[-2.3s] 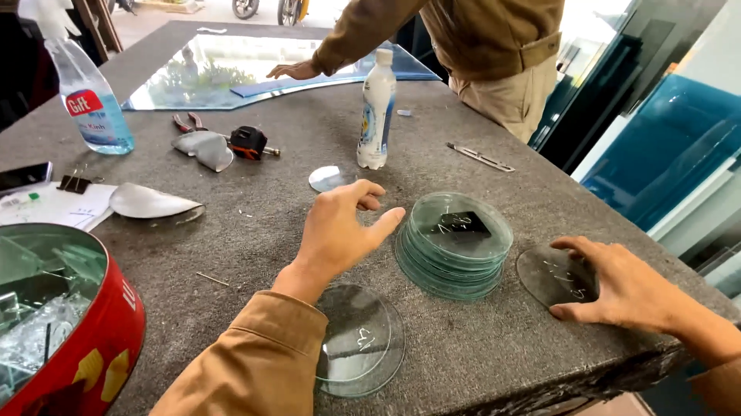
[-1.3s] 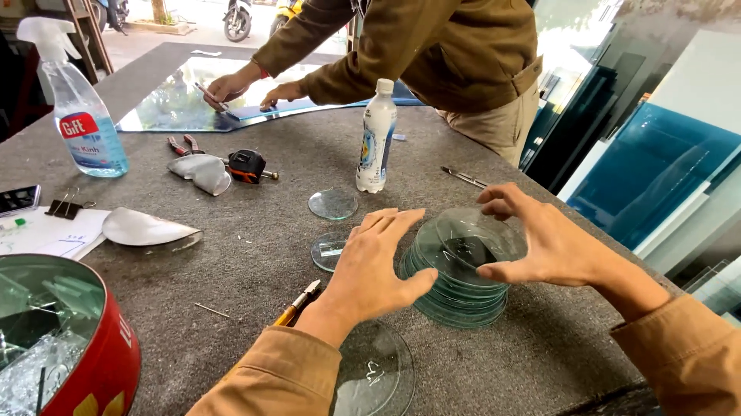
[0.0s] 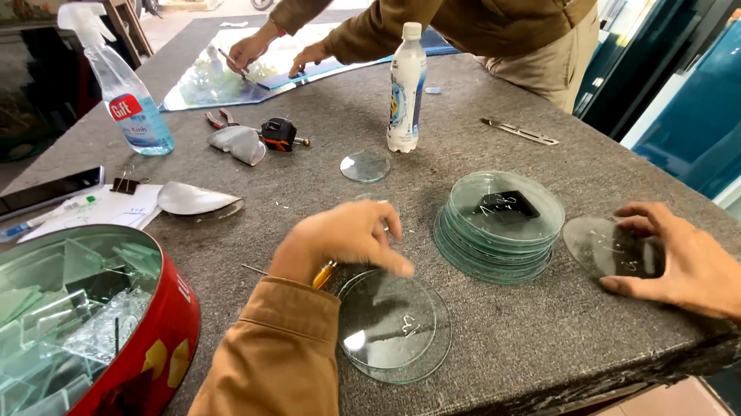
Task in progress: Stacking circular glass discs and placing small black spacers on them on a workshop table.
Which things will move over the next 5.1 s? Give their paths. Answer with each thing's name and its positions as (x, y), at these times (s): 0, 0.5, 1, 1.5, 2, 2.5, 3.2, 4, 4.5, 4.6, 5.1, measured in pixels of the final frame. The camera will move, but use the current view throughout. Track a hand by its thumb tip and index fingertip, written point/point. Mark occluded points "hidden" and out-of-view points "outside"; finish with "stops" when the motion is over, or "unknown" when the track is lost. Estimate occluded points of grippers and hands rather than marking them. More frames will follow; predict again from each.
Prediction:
black square spacer: hidden hidden hidden (127, 275) (290, 257) (532, 285) (512, 208) (504, 207) (510, 207) stops
smaller plain glass disc: (388, 319) (388, 319) (388, 319) (388, 319) (388, 319) (388, 319) (388, 319) (388, 319) (378, 324) (377, 325) (381, 335)
left hand: (407, 274)/(396, 242) (370, 222)/(361, 201) (64, 259)/(55, 241) (113, 279)/(106, 274) (272, 258)/(261, 269) (525, 271)/(506, 285) (424, 216)/(409, 225) (427, 225)/(410, 224) (398, 205)/(383, 208) (400, 206)/(385, 207) (390, 201)/(376, 203)
right hand: (608, 287)/(618, 214) (538, 309)/(541, 258) (410, 290)/(395, 285) (413, 292)/(397, 283) (408, 365)/(419, 301) (531, 315)/(541, 254) (523, 228)/(508, 200) (510, 223)/(493, 186) (392, 399)/(369, 285) (386, 397)/(367, 284) (378, 402)/(367, 284)

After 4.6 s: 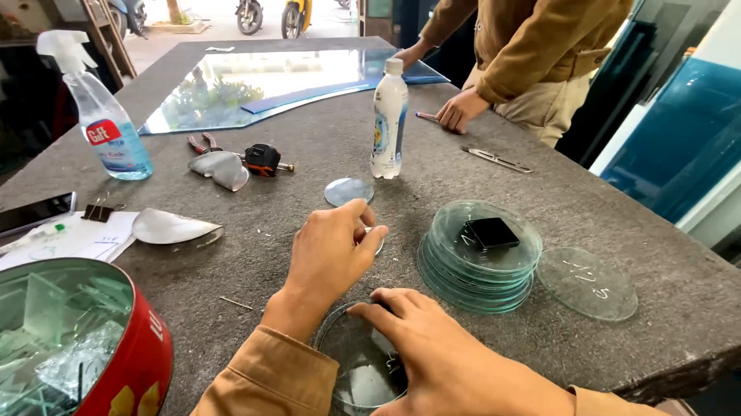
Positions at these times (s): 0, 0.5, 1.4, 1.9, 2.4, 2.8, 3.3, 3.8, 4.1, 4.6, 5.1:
smaller plain glass disc: (361, 355) (366, 366) (370, 361) (591, 181) (545, 217) (554, 220) stops
larger glass disc with short white mark: (366, 367) (366, 367) (366, 367) (366, 367) (386, 333) (401, 309) (508, 212) (495, 225) (493, 228) (488, 229) (479, 227)
left hand: (384, 231)/(369, 232) (374, 226)/(361, 228) (333, 295)/(323, 263) (367, 307)/(349, 280) (349, 293)/(338, 294) (387, 290)/(392, 282) (451, 181)/(454, 174) (453, 194)/(454, 194) (450, 185)/(447, 196) (430, 175)/(451, 196) (406, 181)/(432, 185)
right hand: outside/(351, 312) outside/(352, 312) (355, 354)/(353, 312) (624, 177)/(638, 166) (544, 211)/(555, 199) (616, 177)/(623, 163) (533, 192)/(518, 193) (520, 208)/(511, 206) (516, 211)/(507, 208) (513, 210)/(503, 205) (518, 242)/(499, 186)

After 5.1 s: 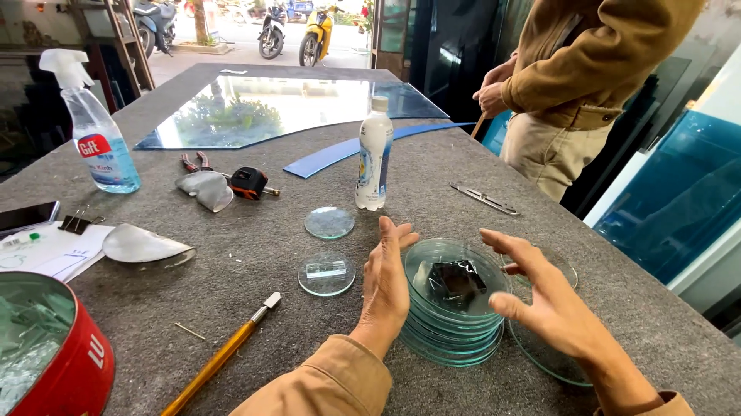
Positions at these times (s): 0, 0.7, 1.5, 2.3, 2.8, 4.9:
left hand: (382, 223)/(414, 226) (394, 228)/(428, 239) (398, 230)/(431, 234) outside outside outside
right hand: (493, 298)/(481, 234) (476, 321)/(470, 245) (518, 285)/(492, 228) outside outside outside

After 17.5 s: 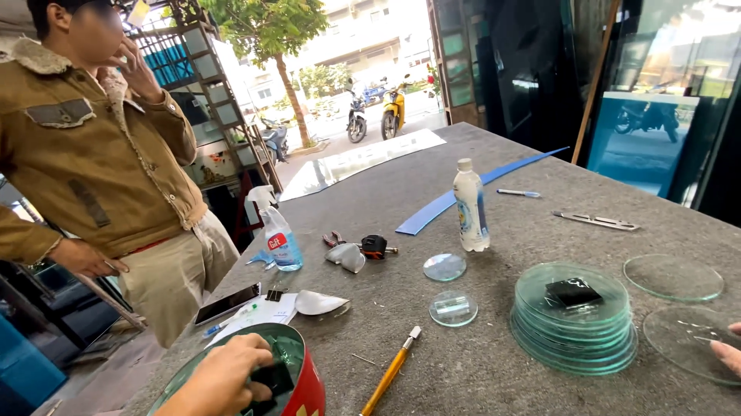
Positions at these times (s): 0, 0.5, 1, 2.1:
black square spacer: (272, 379) (254, 340) (280, 294) (630, 345)
black square spacer: hidden hidden (307, 315) (496, 375)
left hand: (265, 399)/(267, 373) (260, 346)/(251, 340) (297, 307)/(294, 297) (503, 379)/(491, 383)

